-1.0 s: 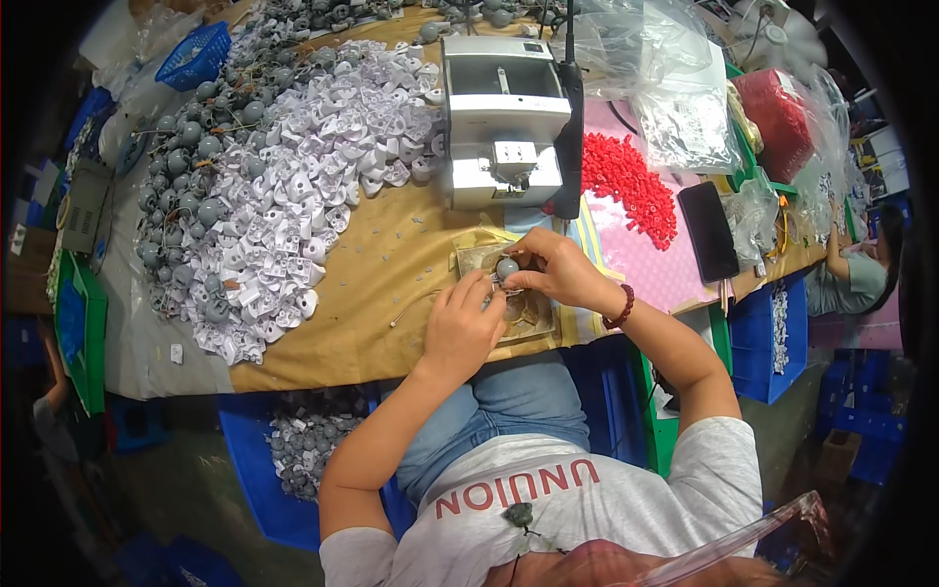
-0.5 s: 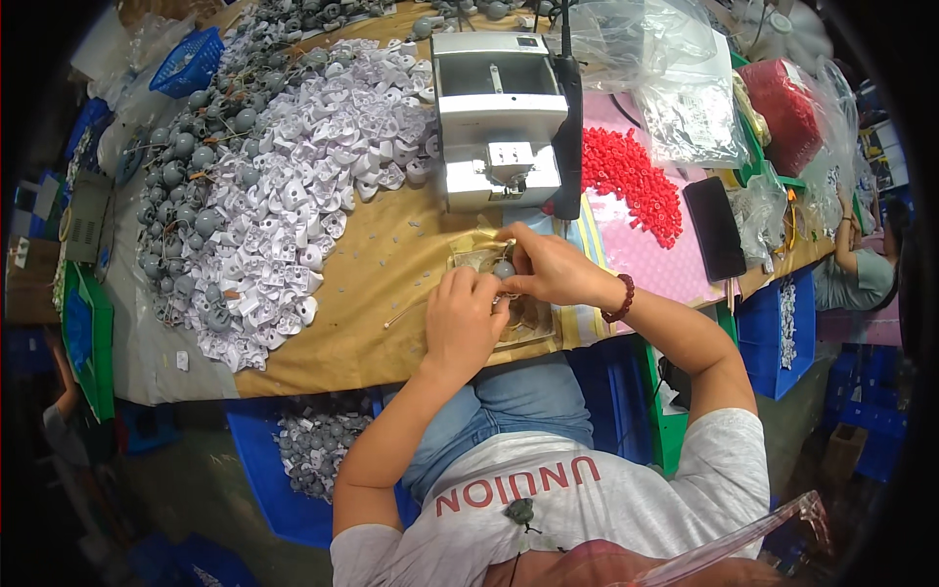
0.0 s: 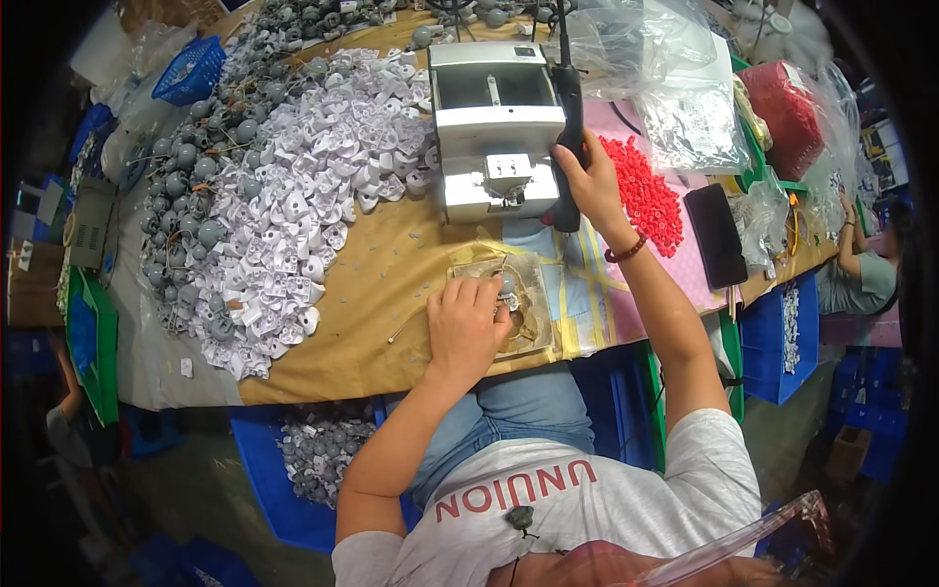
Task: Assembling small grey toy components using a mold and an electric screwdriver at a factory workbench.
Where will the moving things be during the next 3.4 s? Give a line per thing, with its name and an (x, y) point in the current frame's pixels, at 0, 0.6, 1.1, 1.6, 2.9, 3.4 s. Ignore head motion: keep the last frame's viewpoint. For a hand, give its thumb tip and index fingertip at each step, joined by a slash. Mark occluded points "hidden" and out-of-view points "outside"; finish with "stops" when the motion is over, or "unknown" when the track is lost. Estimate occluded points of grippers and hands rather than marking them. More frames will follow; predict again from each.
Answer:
black electric screwdriver: (568, 148) (534, 88) (554, 202) (569, 228) (569, 167) (569, 167)
left hand: (501, 311)/(499, 283) (501, 311)/(497, 283) (499, 310)/(498, 281) (501, 310)/(498, 284) (500, 315)/(498, 291) (489, 324)/(486, 301)
right hand: (555, 154)/(573, 125) (484, 88)/(501, 81) (493, 248)/(508, 167) (496, 275)/(513, 214) (549, 261)/(559, 224) (509, 262)/(502, 249)

